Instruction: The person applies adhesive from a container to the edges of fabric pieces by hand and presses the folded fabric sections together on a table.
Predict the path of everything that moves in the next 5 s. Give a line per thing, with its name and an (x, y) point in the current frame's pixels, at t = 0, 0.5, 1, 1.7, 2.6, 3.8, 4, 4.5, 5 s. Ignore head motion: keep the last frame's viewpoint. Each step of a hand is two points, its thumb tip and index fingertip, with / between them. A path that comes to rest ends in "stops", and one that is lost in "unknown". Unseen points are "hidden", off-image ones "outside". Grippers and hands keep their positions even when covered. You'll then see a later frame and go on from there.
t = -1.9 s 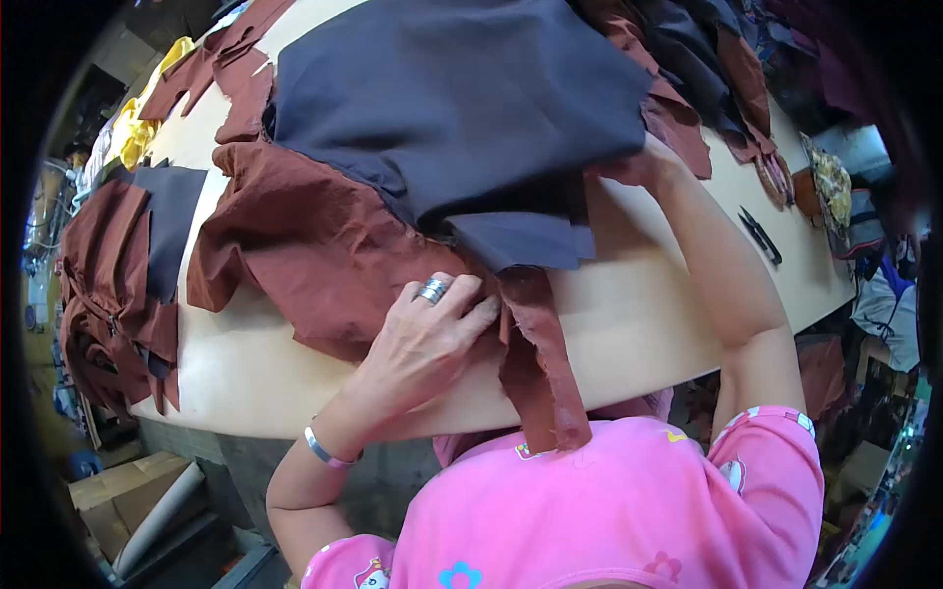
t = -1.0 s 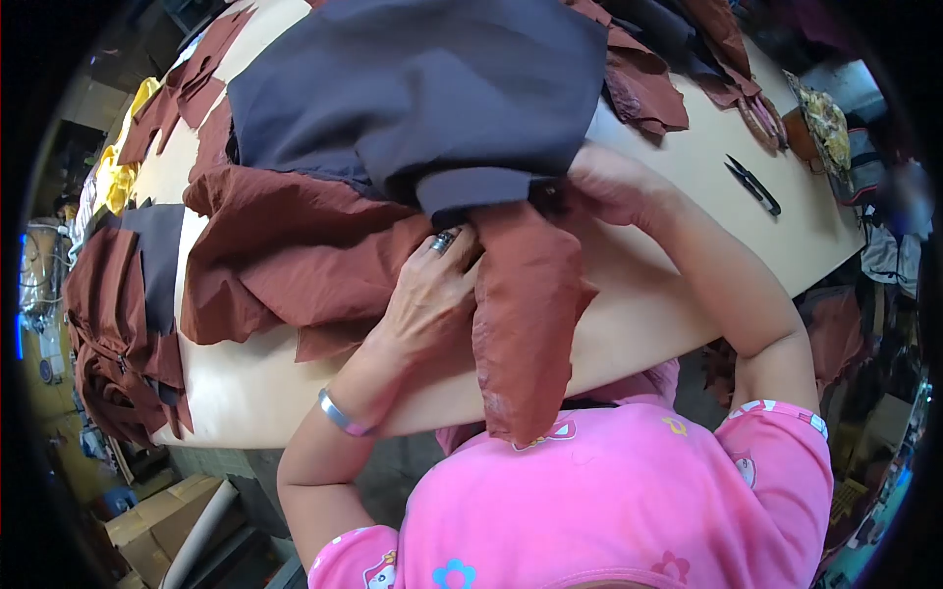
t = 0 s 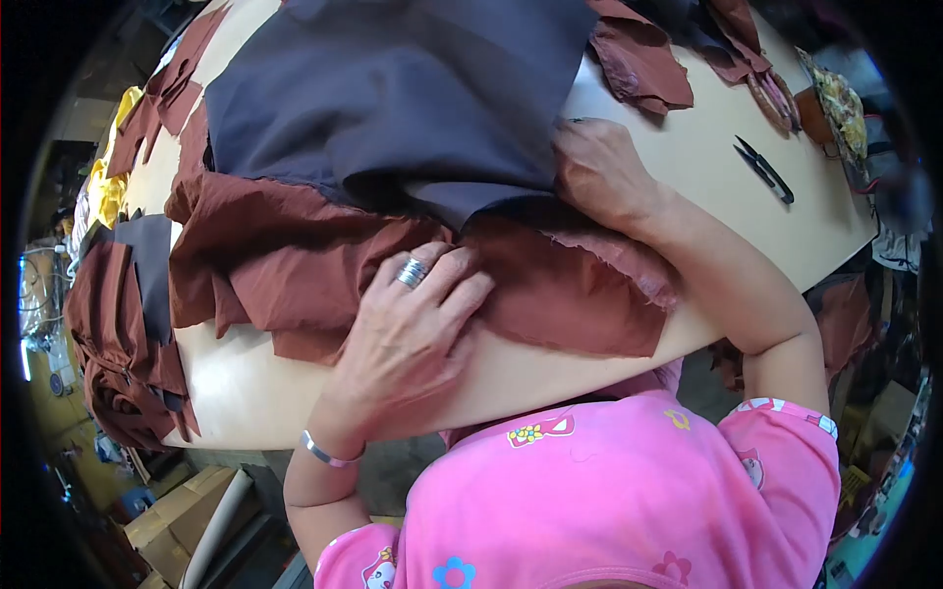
navy and rust-brown sewn garment: (398, 184) (403, 169) (421, 162) (402, 158) (421, 159) (404, 157) (402, 163) (413, 163) (407, 148)
left hand: (467, 320)/(480, 286) (426, 245)/(414, 224) (449, 225)/(398, 135) (379, 151)/(356, 115) (496, 303)/(526, 268) (462, 271)/(507, 225) (466, 265)/(513, 224) (495, 281)/(524, 232) (427, 229)/(417, 174)
right hand: (548, 155)/(533, 138) (535, 144)/(539, 149) (540, 150)/(513, 76) (563, 184)/(538, 121) (587, 159)/(552, 105) (523, 139)/(475, 77) (562, 155)/(517, 94) (603, 172)/(568, 113) (575, 191)/(542, 142)

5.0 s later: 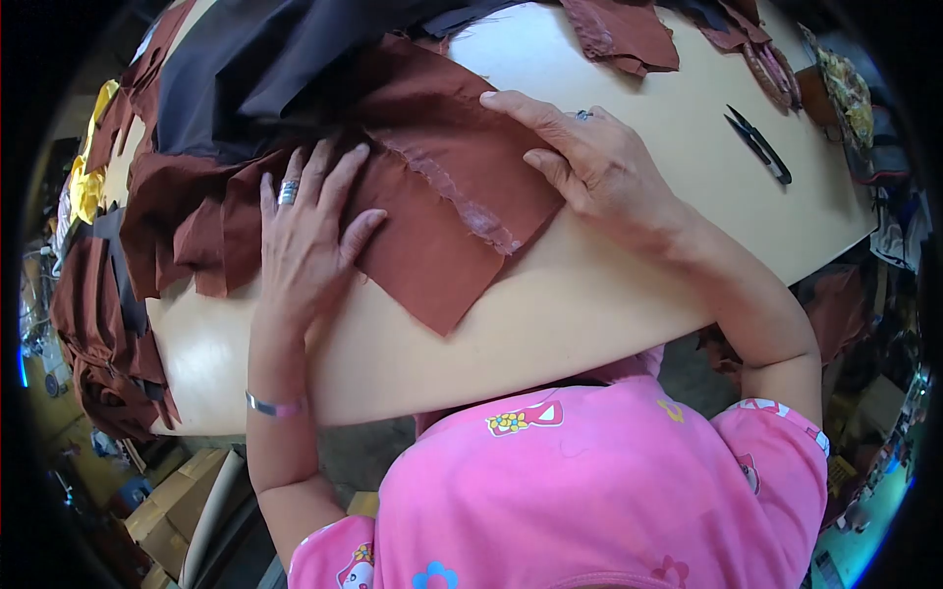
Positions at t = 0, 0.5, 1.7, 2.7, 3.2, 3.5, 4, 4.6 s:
navy and rust-brown sewn garment: (342, 121) (337, 126) (328, 136) (343, 159) stops
left hand: (371, 206)/(359, 147) (458, 275)/(481, 230) (454, 273)/(489, 212) (448, 289)/(465, 241) (452, 293)/(476, 235) (453, 296)/(512, 253) (429, 269)/(451, 221) (423, 268)/(445, 207)
right hand: (533, 158)/(490, 104) (549, 153)/(510, 93) (551, 251)/(525, 237) (532, 210)/(522, 151) (528, 143)/(478, 100) (523, 145)/(474, 104) (522, 135)/(472, 87) (553, 299)/(543, 279)

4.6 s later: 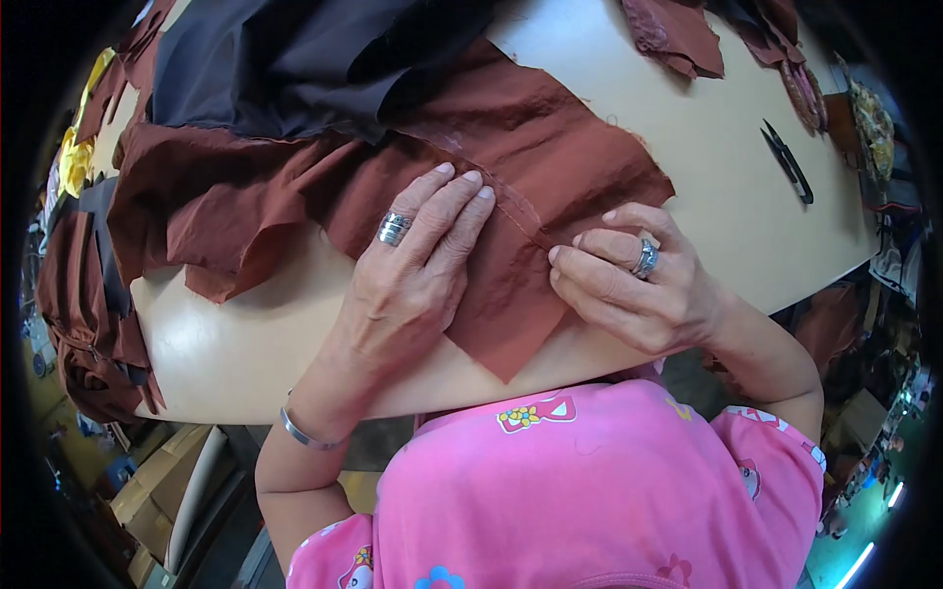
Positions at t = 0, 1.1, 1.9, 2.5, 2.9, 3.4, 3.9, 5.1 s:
navy and rust-brown sewn garment: (365, 127) (375, 126) (374, 152) (382, 153) (378, 155) (398, 154) (397, 152) (395, 167)
left hand: (446, 257)/(481, 191) (469, 270)/(513, 213) (448, 269)/(476, 211) (452, 271)/(480, 209) (454, 258)/(498, 212) (445, 259)/(488, 203) (464, 279)/(538, 232) (429, 255)/(483, 212)
right hand: (588, 301)/(581, 279) (590, 312)/(604, 308) (518, 116)/(521, 33) (535, 105)/(486, 51) (594, 169)/(548, 120) (593, 327)/(596, 329) (602, 323)/(597, 327) (560, 294)/(548, 267)

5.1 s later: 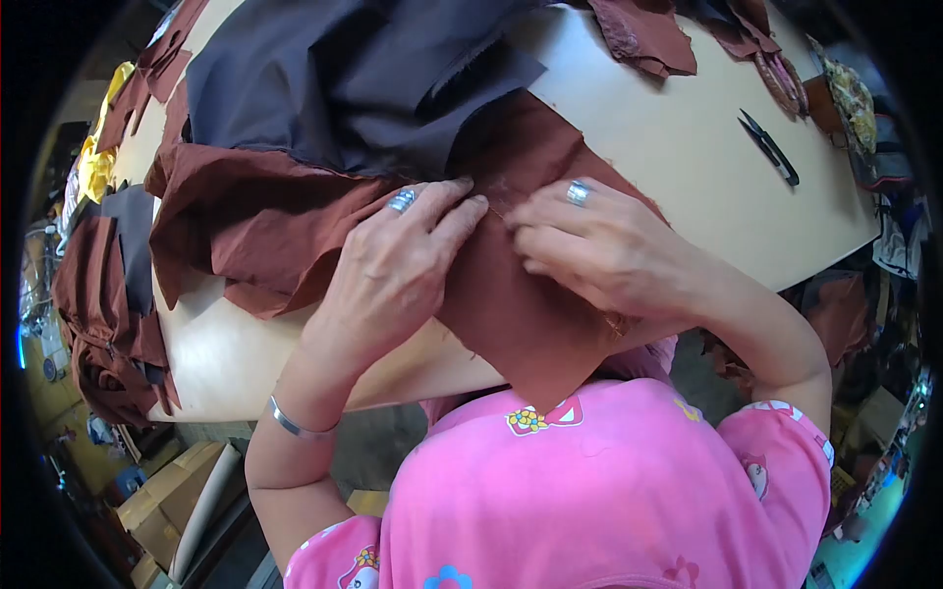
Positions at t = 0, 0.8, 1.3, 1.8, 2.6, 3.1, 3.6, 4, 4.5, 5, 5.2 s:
navy and rust-brown sewn garment: (405, 165) (389, 151) (386, 149) (385, 147) (392, 140) (391, 137) (392, 150) (388, 160) (390, 157) (397, 150) (392, 146)
left hand: (435, 241)/(480, 202) (366, 102)/(357, 84) (369, 103)/(361, 80) (351, 109)/(351, 95) (406, 117)/(386, 115) (394, 115)/(371, 125) (365, 183)/(336, 142) (358, 184)/(359, 162) (332, 164)/(341, 150) (431, 185)/(468, 155) (408, 120)/(402, 108)
right hand: (551, 271)/(539, 247) (516, 246)/(505, 226) (499, 225)/(477, 204) (506, 225)/(483, 206) (500, 227)/(490, 211) (497, 229)/(489, 210) (497, 229)/(493, 209) (504, 230)/(484, 214) (501, 230)/(486, 217) (505, 232)/(494, 219) (503, 235)/(494, 219)

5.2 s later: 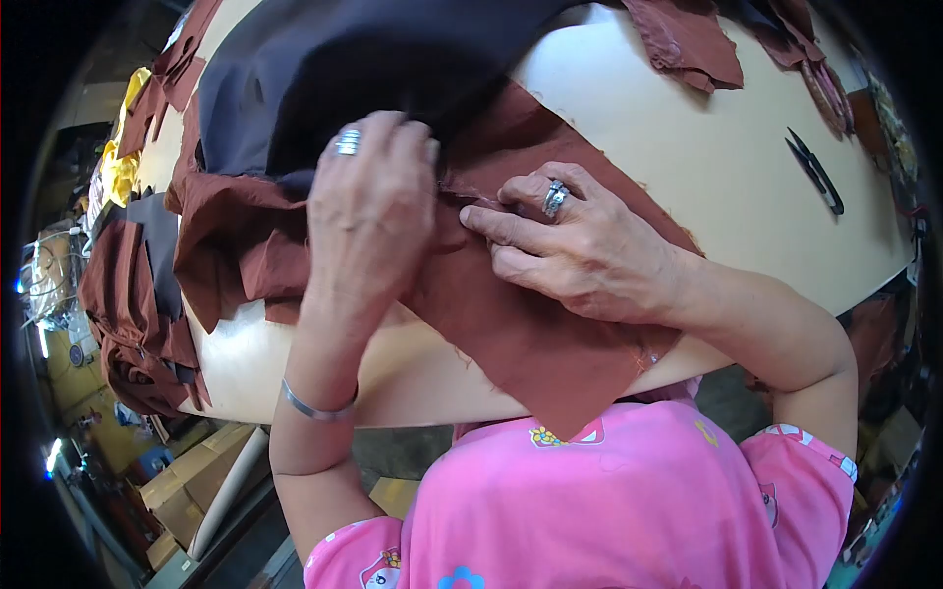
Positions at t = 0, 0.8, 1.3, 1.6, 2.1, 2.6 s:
left hand: (426, 147)/(418, 133) (406, 154)/(385, 141) (400, 157)/(393, 144) (403, 153)/(400, 138) (401, 147)/(400, 133) (419, 143)/(380, 142)
right hand: (531, 271)/(521, 253) (533, 266)/(520, 247) (529, 266)/(519, 249) (517, 265)/(516, 245) (510, 259)/(503, 235) (510, 259)/(505, 245)

